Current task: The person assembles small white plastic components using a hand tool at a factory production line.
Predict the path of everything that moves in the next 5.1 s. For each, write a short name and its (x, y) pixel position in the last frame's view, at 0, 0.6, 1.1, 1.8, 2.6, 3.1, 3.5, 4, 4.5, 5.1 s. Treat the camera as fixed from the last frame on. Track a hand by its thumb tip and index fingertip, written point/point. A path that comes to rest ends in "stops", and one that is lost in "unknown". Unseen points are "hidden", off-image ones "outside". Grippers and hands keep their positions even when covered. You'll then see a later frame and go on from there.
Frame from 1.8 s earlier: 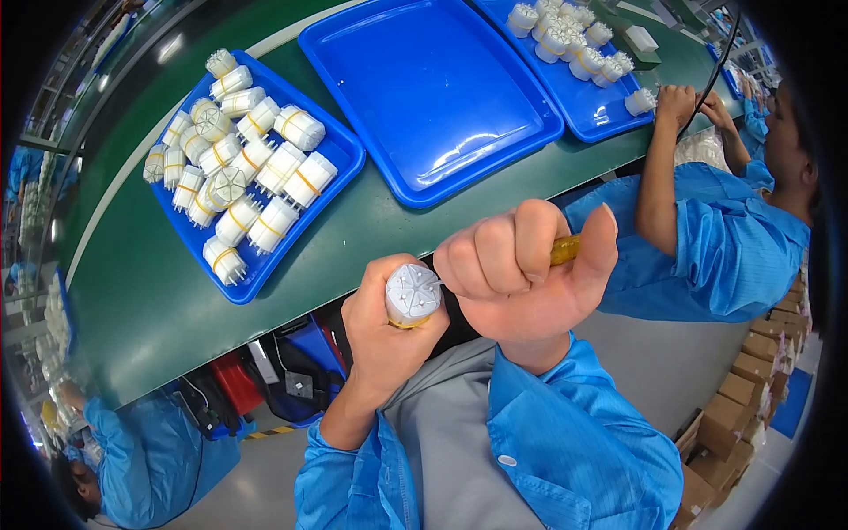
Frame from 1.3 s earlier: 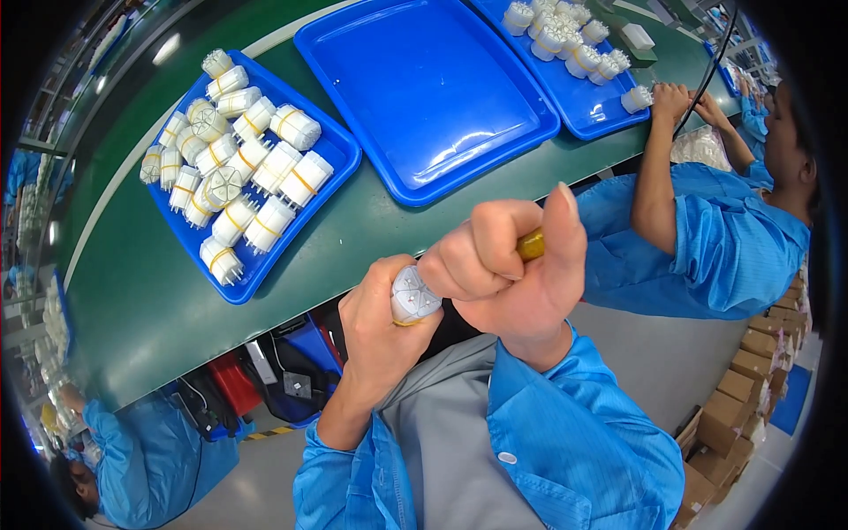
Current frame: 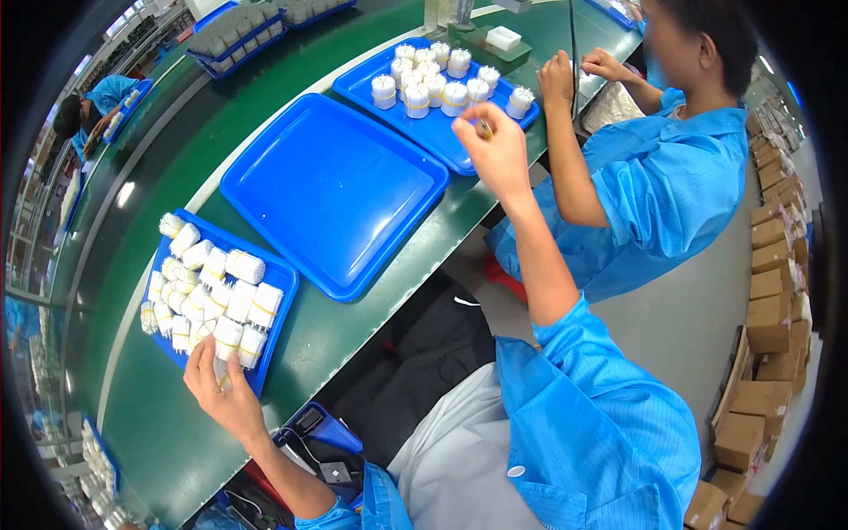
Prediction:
yellow-handled screwdriver: (485, 130) (474, 141) (396, 310) (462, 289) (467, 261) (449, 299) (461, 279) (436, 292) (450, 309) (456, 304)
banded bundle of white plastic parts: (454, 98) (418, 152) (338, 322) (368, 360) (363, 350) (365, 354) (359, 355) (364, 354) (364, 362) (361, 360)
left hand: (231, 357)/(211, 339) (268, 386)/(227, 369) (341, 342)/(317, 289) (396, 367)/(386, 334) (391, 352)/(377, 322) (400, 355)/(380, 332) (391, 351)/(367, 332) (395, 347)/(364, 329) (393, 353)/(361, 337) (385, 354)/(354, 336)
right hand: (456, 123)/(464, 122) (434, 141)/(425, 136) (360, 312)/(347, 303) (503, 227)/(456, 319) (493, 201)/(459, 288) (482, 243)/(444, 324) (494, 220)/(456, 306) (461, 236)/(437, 317) (484, 259)/(447, 335) (491, 253)/(448, 330)

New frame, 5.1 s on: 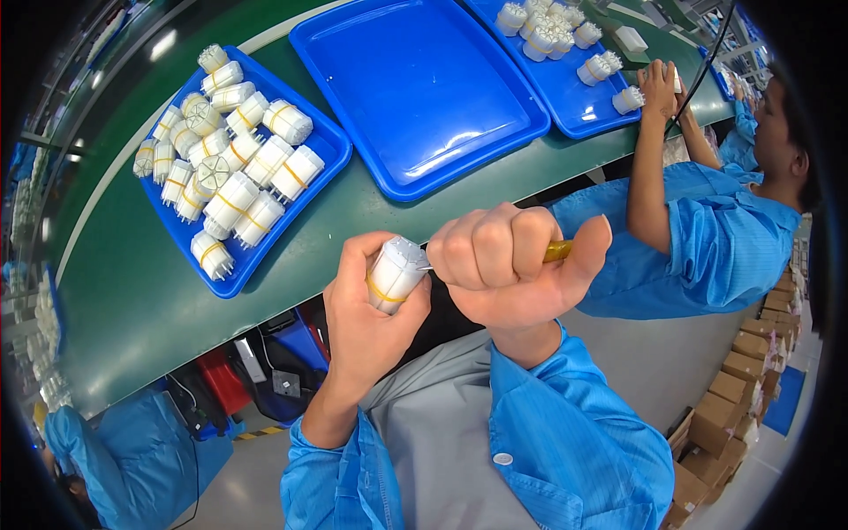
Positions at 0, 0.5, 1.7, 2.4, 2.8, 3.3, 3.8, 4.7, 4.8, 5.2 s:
yellow-handled screwdriver: (555, 250) (526, 243) (556, 238) (545, 246) (547, 238) (537, 209) (542, 39) (463, 247) (484, 242) (590, 258)
banded bundle of white plastic parts: (396, 273) (400, 270) (372, 265) (370, 275) (224, 248) (160, 154) stops
banded bundle of white plastic parts: (539, 44) (539, 44) (539, 44) (539, 44) (539, 44) (539, 44) (545, 28) (373, 230) (374, 236) (407, 271)
left hand: (423, 276)/(396, 242) (416, 272)/(396, 239) (393, 270)/(386, 226) (382, 284)/(392, 237) (228, 257)/(201, 207) (170, 154)/(145, 144) (171, 207)/(145, 186) (363, 239)/(374, 190) (370, 242)/(383, 196) (445, 287)/(432, 250)
right hand: (614, 217)/(532, 275) (579, 205)/(512, 268) (595, 202)/(544, 262) (582, 207)/(533, 269) (581, 203)/(534, 258) (560, 170)/(528, 223) (534, 36)/(553, 28) (471, 200)/(434, 234) (507, 203)/(463, 247) (649, 227)/(563, 280)

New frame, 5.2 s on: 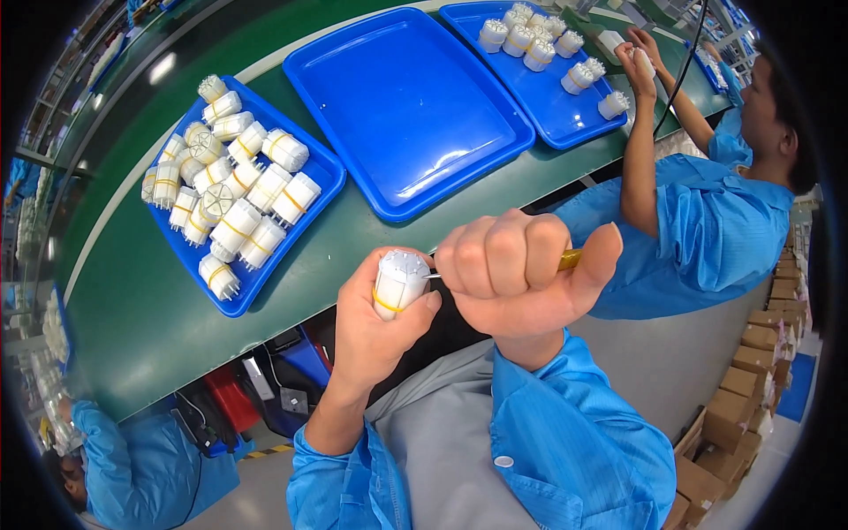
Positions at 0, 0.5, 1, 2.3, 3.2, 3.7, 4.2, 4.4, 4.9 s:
yellow-handled screwdriver: (567, 260) (531, 253) (527, 236) (552, 244) (561, 281) (529, 212) (550, 263) (541, 268) (437, 281)
left hand: (436, 298)/(423, 264) (441, 298)/(428, 271) (446, 292)/(433, 270) (435, 288)/(418, 260) (428, 307)/(416, 275) (435, 295)/(416, 266) (432, 307)/(411, 275) (432, 306)/(411, 275) (427, 304)/(404, 273)
right hand: (622, 225)/(543, 283) (583, 210)/(522, 282) (555, 189)/(518, 262) (541, 216)/(507, 276) (558, 262)/(511, 304) (503, 188)/(502, 252) (539, 244)/(509, 290) (527, 253)/(500, 297) (530, 196)/(516, 261)

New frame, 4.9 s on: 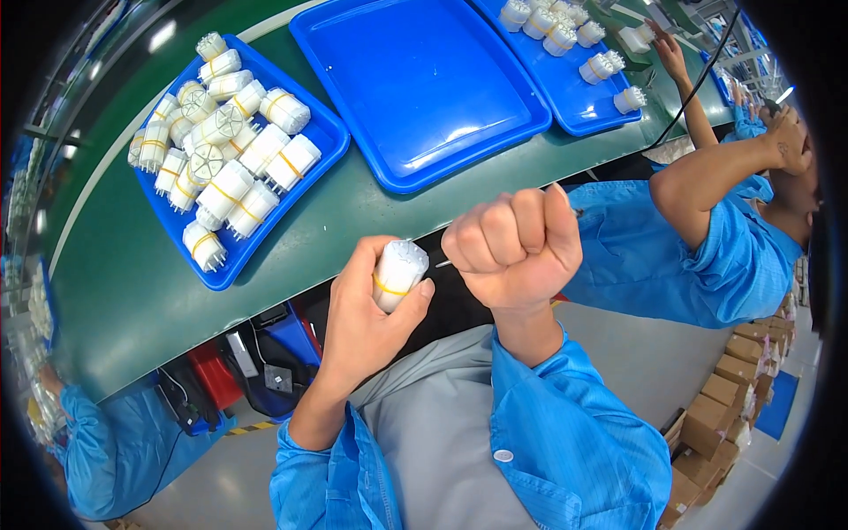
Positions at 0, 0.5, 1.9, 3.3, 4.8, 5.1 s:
yellow-handled screwdriver: (445, 264) (562, 258) (453, 258) (449, 262) (430, 267) (555, 244)
banded bundle of white plastic parts: (399, 274) (405, 282) (397, 276) (363, 288) (364, 277) (167, 203)
left hand: (428, 287)/(404, 252) (429, 285)/(400, 254) (415, 284)/(391, 246) (368, 302)/(389, 245) (392, 290)/(359, 241) (183, 200)/(147, 179)
right hand: (555, 180)/(532, 248) (563, 238)/(517, 283) (570, 199)/(542, 256) (561, 200)/(536, 256) (581, 203)/(537, 268) (535, 214)/(520, 261)

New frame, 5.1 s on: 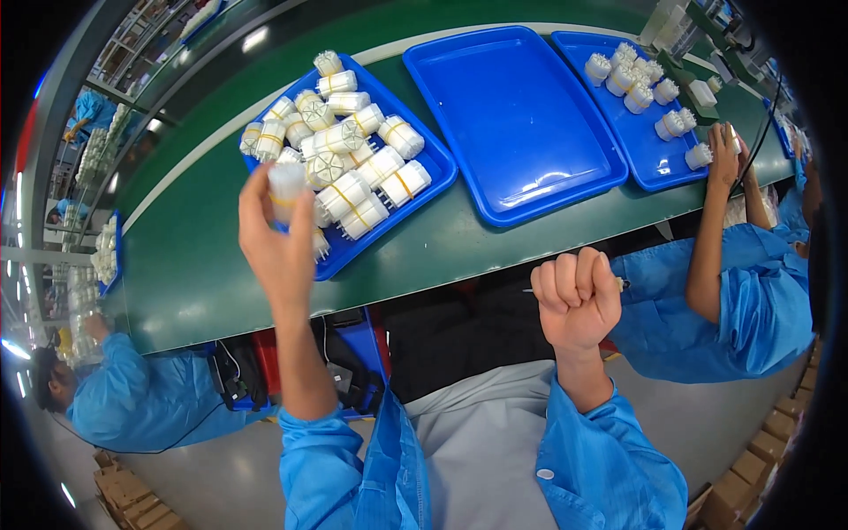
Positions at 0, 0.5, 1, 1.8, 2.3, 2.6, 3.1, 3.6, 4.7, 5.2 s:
yellow-handled screwdriver: (619, 284) (659, 142) (666, 113) (615, 293) (627, 304) (603, 273) (624, 302) (588, 263) (617, 290) (583, 283)
banded bundle of white plastic parts: (288, 189) (287, 163) stops
banded bundle of white plastic parts: (639, 98) (639, 98) (620, 102) (471, 275) (492, 303) (488, 300) (484, 302) (483, 299) (474, 300) (476, 301)
left hand: (306, 190)/(274, 164) (256, 186)/(226, 166) (391, 315)/(382, 283) (479, 291)/(488, 249) (516, 317)/(519, 287) (510, 318)/(514, 290) (510, 322)/(500, 287) (508, 309)/(495, 279) (501, 310)/(482, 275) (500, 304)/(478, 266)
right hand: (606, 256)/(589, 296) (641, 122)/(644, 132) (640, 96)/(638, 107) (642, 257)/(597, 304) (676, 290)/(604, 323) (639, 236)/(594, 298) (673, 280)/(601, 322) (619, 212)/(582, 285) (660, 264)/(599, 311) (609, 247)/(577, 306)

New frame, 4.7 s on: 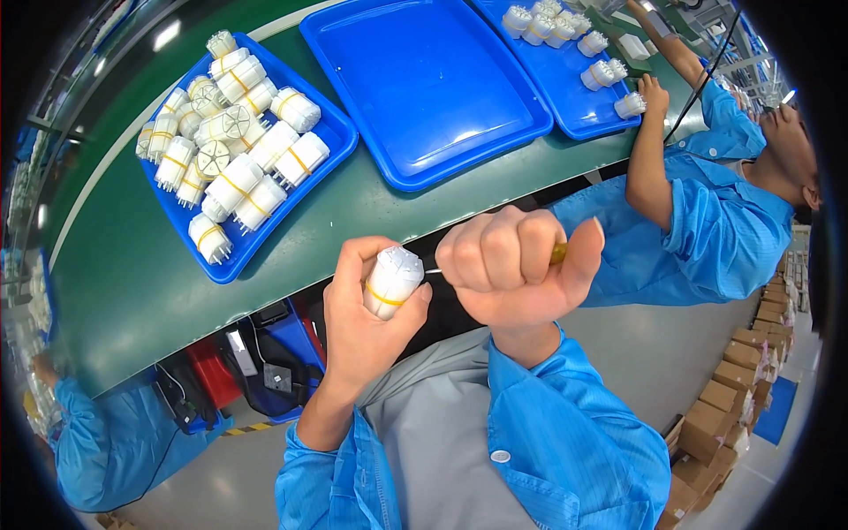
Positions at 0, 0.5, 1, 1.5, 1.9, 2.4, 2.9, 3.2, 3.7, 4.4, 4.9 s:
yellow-handled screwdriver: (558, 252) (516, 249) (555, 249) (558, 264) (566, 251) (448, 262) (533, 234) (533, 233) (613, 166) (529, 66) (503, 163)
banded bundle of white plastic parts: (392, 281) (395, 281) (385, 279) (398, 285) (401, 281) (375, 279) (304, 261) (160, 227) (180, 209) stops
banded bundle of white plastic parts: (596, 76) (596, 76) (596, 76) (596, 76) (596, 76) (596, 76) (596, 76) (596, 76) (596, 76) (512, 67) (425, 179)
left hand: (425, 287)/(397, 251) (422, 280)/(391, 241) (413, 281)/(383, 241) (428, 290)/(401, 248) (426, 288)/(398, 244) (387, 286)/(388, 233) (310, 279)/(294, 211) (173, 223)/(138, 211) (175, 226)/(168, 195) (235, 272)/(216, 244) (420, 245)/(371, 162)
right hand: (607, 218)/(539, 277) (544, 204)/(512, 274) (582, 217)/(540, 276) (601, 242)/(536, 289) (560, 231)/(516, 282) (577, 194)/(540, 252) (554, 200)/(526, 255) (553, 199)/(527, 252) (586, 123)/(579, 165) (504, 63)/(527, 52) (464, 151)/(449, 164)

